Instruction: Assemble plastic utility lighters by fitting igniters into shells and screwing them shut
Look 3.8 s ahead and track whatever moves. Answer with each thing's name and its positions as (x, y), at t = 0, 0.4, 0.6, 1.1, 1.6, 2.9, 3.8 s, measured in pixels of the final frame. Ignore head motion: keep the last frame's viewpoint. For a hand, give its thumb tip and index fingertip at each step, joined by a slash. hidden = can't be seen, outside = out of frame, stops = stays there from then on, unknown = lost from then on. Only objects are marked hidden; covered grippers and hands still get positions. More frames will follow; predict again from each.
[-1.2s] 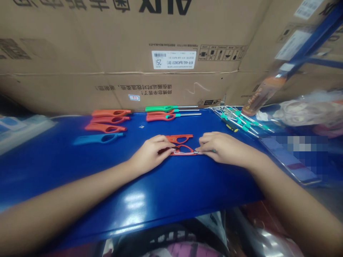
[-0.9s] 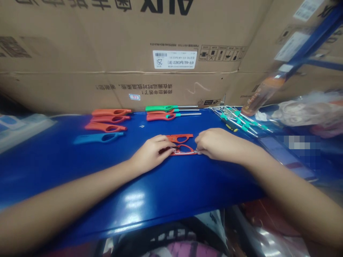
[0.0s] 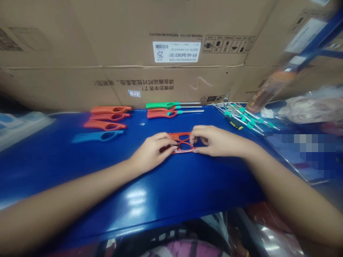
right hand: (194, 151)/(192, 147) (185, 152)/(185, 152) (185, 152)/(185, 151) (184, 154)/(186, 150) (186, 153)/(185, 151) (186, 158)/(186, 158) (181, 145)/(176, 144)

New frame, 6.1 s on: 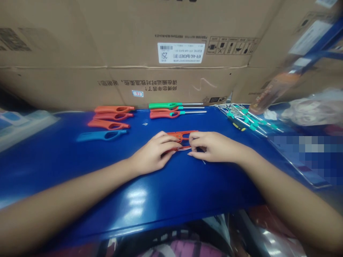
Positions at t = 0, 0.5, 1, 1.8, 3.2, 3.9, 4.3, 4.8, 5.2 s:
right hand: (192, 154)/(197, 156) (189, 147)/(188, 149) (192, 147)/(190, 150) (188, 148)/(188, 150) (187, 148)/(192, 152) (194, 146)/(194, 150) (193, 146)/(196, 149) (194, 154)/(191, 155) (196, 150)/(194, 151)

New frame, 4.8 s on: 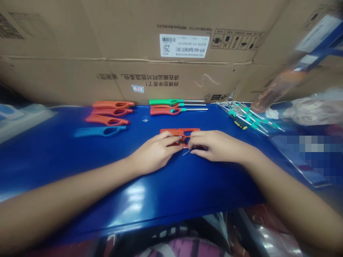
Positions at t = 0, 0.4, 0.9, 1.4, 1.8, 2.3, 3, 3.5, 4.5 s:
black and yellow screwdriver: (240, 124) (240, 124) (240, 124) (240, 124) (238, 123) (232, 123) (226, 124) (227, 125) (225, 122)
right hand: (195, 152)/(192, 153) (197, 148)/(195, 149) (204, 141)/(191, 141) (234, 112)/(231, 112) (235, 108)/(233, 108) (209, 120)/(208, 120) (228, 114)/(229, 115) (223, 121)/(223, 120) (203, 130)/(210, 130)

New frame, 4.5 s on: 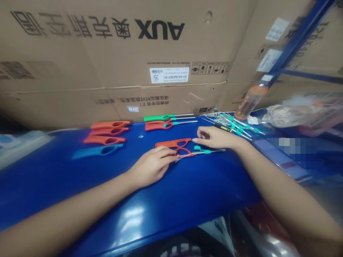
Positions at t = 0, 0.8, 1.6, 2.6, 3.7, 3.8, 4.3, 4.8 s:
red lighter shell half: (179, 153) (179, 153) (180, 153) (180, 153) (173, 158) (172, 158) (170, 158) (169, 158)
small green plastic trigger: (198, 148) (198, 138) (201, 134) (201, 137) (181, 155) stops
right hand: (194, 141)/(200, 140) (203, 135)/(198, 136) (201, 132)/(203, 136) (205, 129)/(209, 131) (187, 156)/(189, 158) stops

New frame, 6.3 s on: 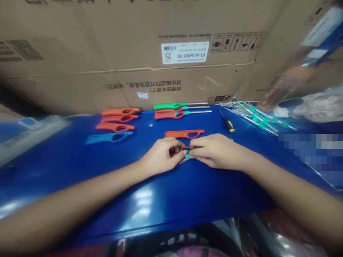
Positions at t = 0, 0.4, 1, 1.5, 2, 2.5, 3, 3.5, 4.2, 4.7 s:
red lighter shell half: (179, 151) (182, 155) (182, 153) (181, 153) (179, 154) (185, 151) (185, 151) stops
metal nozzle tube with green collar and wire: hidden (206, 155) (205, 155) (204, 151) (205, 152) (222, 144) (223, 144) (224, 144) (226, 150) (226, 150)
small green plastic trigger: (187, 156) (187, 158) (188, 156) (188, 154) (188, 153) (190, 149) (190, 149) (192, 150) (189, 152) (189, 152)
small silver-white igniter: hidden hidden hidden hidden hidden hidden hidden hidden (196, 113) (178, 135)
left hand: (185, 152)/(187, 150) (186, 160)/(188, 154) (186, 157)/(189, 152) (186, 153)/(189, 148) (182, 155)/(192, 146) (183, 151)/(189, 142) (179, 151)/(191, 143) (183, 157)/(194, 144) (185, 145)/(189, 130) (181, 140)/(183, 140)
right hand: (193, 156)/(194, 158) (193, 161)/(191, 150) (194, 159)/(194, 154) (196, 159)/(192, 150) (197, 158)/(197, 156) (245, 112)/(244, 111) (247, 111)/(245, 109) (244, 114)/(244, 113) (205, 117)/(205, 118) (186, 147)/(184, 147)

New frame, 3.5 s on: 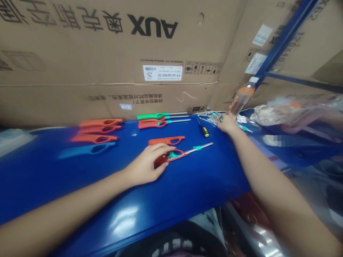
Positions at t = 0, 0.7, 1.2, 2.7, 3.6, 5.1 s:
small silver-white igniter: hidden (176, 123) (161, 142) (164, 154) (165, 157) (165, 159)
left hand: (166, 162)/(176, 150) (167, 151)/(170, 137) (163, 147)/(165, 146) (160, 156)/(161, 154) (160, 159)/(162, 156) (160, 162)/(164, 157)
right hand: (216, 122)/(216, 121) (183, 126)/(184, 126) (169, 153)/(167, 153) (173, 161)/(173, 159) (169, 158)/(172, 160) (168, 160)/(172, 161)

